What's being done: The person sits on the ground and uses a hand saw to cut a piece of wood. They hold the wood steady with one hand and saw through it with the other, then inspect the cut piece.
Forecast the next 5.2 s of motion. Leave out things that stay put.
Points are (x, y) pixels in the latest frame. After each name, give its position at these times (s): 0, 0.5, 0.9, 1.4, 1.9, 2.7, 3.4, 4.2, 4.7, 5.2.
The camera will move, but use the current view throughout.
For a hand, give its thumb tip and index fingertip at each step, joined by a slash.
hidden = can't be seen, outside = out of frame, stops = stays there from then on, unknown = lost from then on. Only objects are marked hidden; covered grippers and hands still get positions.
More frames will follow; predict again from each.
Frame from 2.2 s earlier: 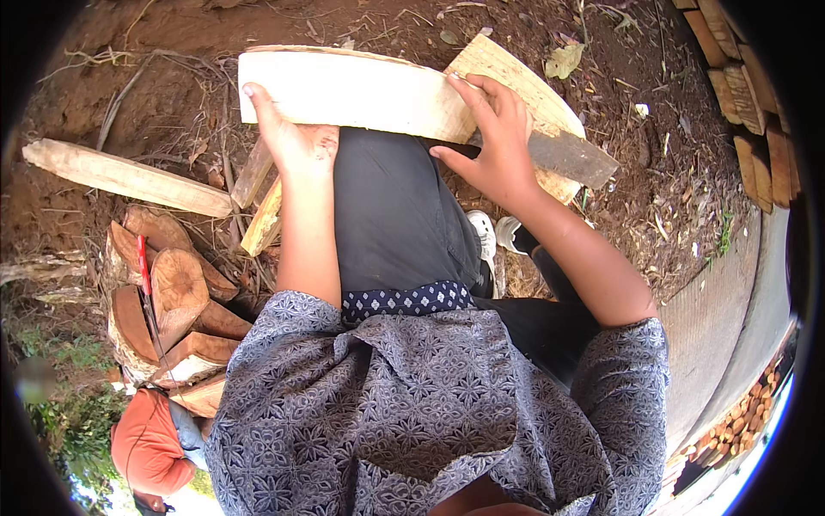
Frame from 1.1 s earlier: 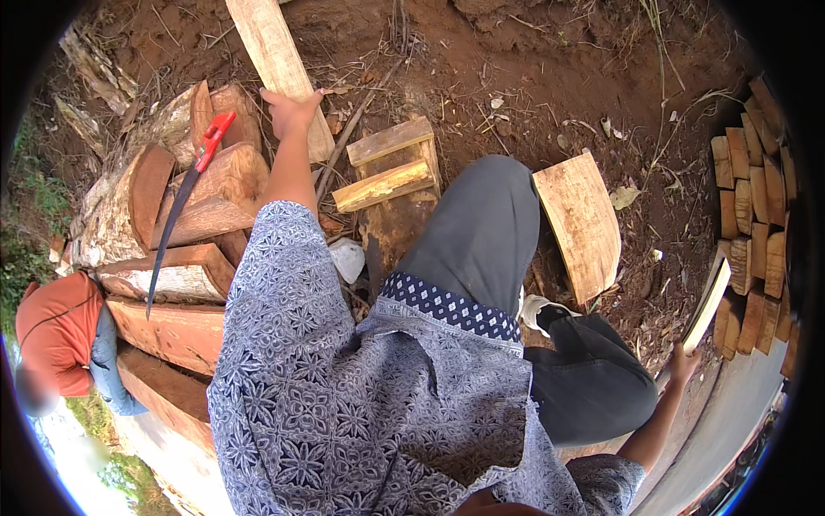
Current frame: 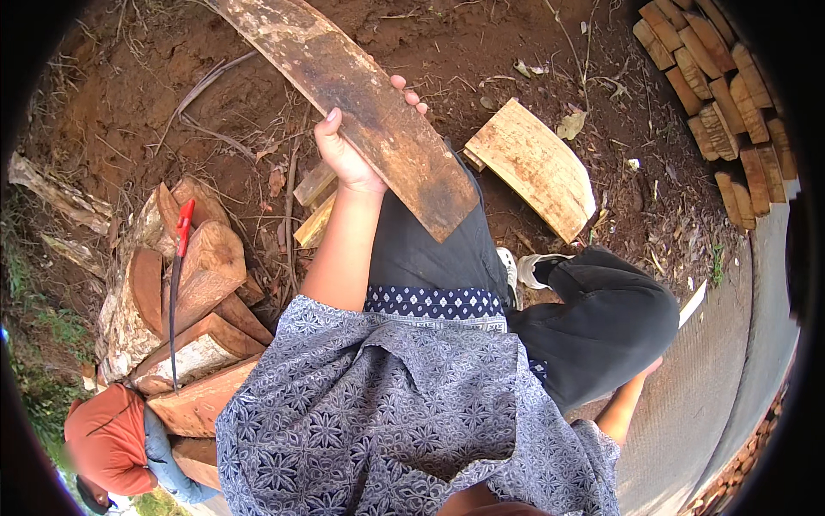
short pale wood plank: (686, 313) (564, 123) (493, 129) (481, 105) (486, 117) (491, 115) (486, 118) (505, 117) (528, 111) (539, 117)
long plank with dark bark face: (346, 93) (486, 91) (462, 70) (477, 79) (483, 118) (471, 55) (463, 54) (468, 31) (490, 19) (516, 29)
left hand: (318, 109)/(365, 63) (462, 92)/(493, 97) (447, 86)/(468, 83) (445, 38)/(459, 44) (450, 29)/(452, 39) (453, 39)/(460, 47) (462, 45)/(464, 45) (479, 117)/(497, 77) (535, 112)/(517, 88) (549, 105)/(520, 79)
right hand: (638, 327)/(637, 327) (579, 199)/(585, 172) (515, 206)/(519, 168) (503, 170)/(497, 139) (510, 175)/(500, 139) (514, 176)/(504, 142) (507, 172)/(501, 141) (502, 217)/(525, 147) (518, 189)/(570, 150) (520, 176)/(574, 147)

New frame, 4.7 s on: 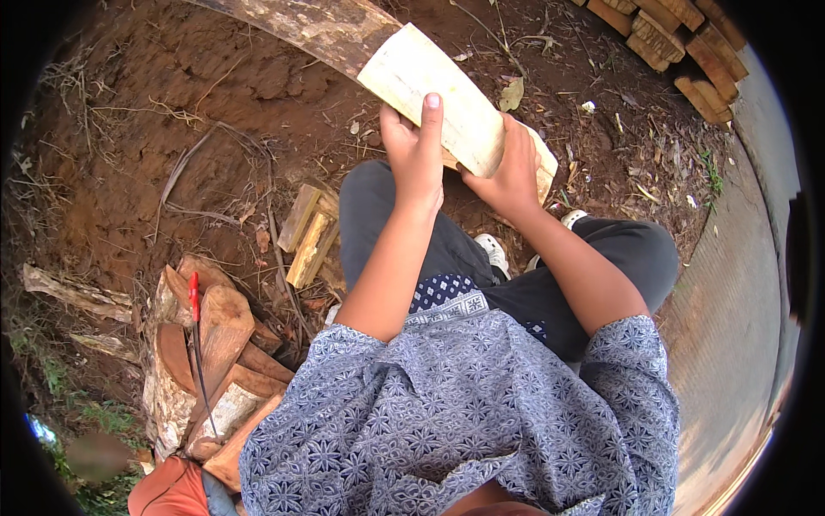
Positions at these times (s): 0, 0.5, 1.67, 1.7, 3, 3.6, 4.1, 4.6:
short pale wood plank: (438, 95) (455, 95) (509, 105) (508, 105) (439, 112) (520, 135) (526, 154) (522, 155)
long plank with dark bark face: (342, 39) (377, 31) (577, 36) (575, 35) (558, 89) (606, 162) (587, 189) (583, 181)
wide wood slab: (541, 161) (541, 161) (541, 161) (541, 161) (541, 161) (472, 143) (475, 143) (480, 137)
left hand: (426, 95)/(415, 80) (445, 81)/(419, 70) (527, 93)/(517, 62) (527, 92)/(517, 61) (564, 94)/(533, 85) (448, 110)/(425, 104) (442, 127)/(436, 134) (429, 136)/(420, 139)
right hand: (469, 171)/(503, 114) (466, 158)/(507, 109) (550, 87)/(551, 72) (549, 87)/(550, 72) (567, 103)/(551, 94) (600, 166)/(591, 164) (572, 197)/(563, 202) (563, 188)/(558, 199)

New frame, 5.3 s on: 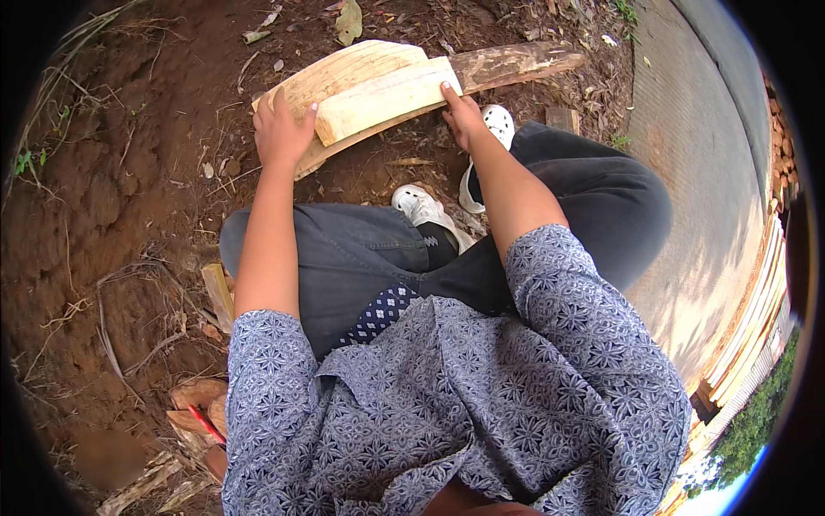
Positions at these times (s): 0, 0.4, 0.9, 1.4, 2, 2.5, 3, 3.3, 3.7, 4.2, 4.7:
short pale wood plank: (388, 98) (369, 108) (372, 111) (372, 111) (372, 111) (372, 111) (372, 111) (395, 106) (412, 99) (408, 113) (356, 109)
long plank with dark bark face: (477, 71) (458, 77) (468, 85) stops
wide wood slab: (335, 84) (316, 93) (301, 110) stops
red-handled hand saw: (215, 435) (215, 435) (215, 435) (215, 435) (194, 423) (411, 159) outside (631, 40) (719, 139) (680, 105) (741, 211)
left hand: (312, 108)/(278, 88) (254, 146)/(259, 127) (265, 316)/(231, 313) (204, 384)/(198, 382) (156, 406)/(142, 393) (311, 82)/outside (440, 1)/outside (403, 140)/(394, 60) (428, 130)/(422, 58) (419, 137)/(414, 70) (416, 127)/(394, 67)
right hand: (442, 82)/(444, 91) (452, 82)/(451, 99) (458, 92)/(451, 98) (467, 84)/(461, 89) (412, 56)/(399, 59) (339, 152)/(386, 81) (672, 24)/(663, 33) (727, 96)/(709, 108) unknown

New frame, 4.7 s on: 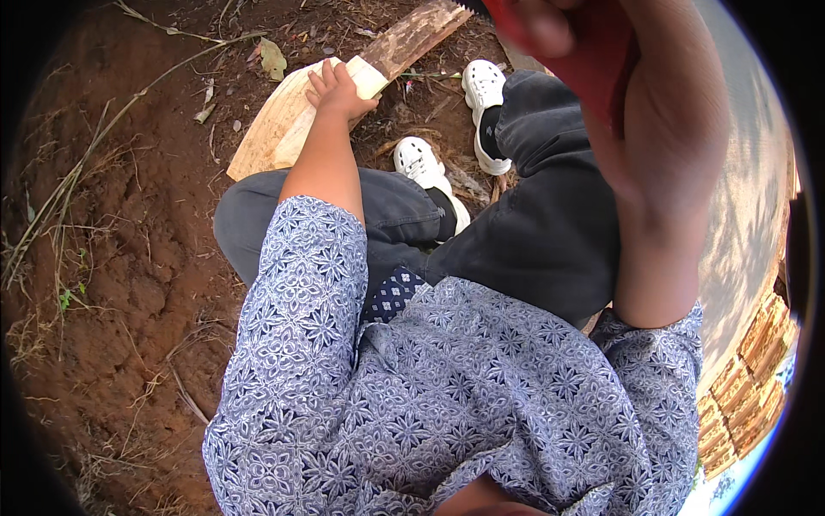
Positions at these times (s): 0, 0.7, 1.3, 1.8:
short pale wood plank: (322, 110) (355, 89) (332, 97) (328, 106)
red-handled hand saw: (541, 26) outside outside outside
left hand: (376, 104)/(337, 64) (375, 72)/(367, 58) (373, 71)/(361, 53) (386, 94)/(357, 50)

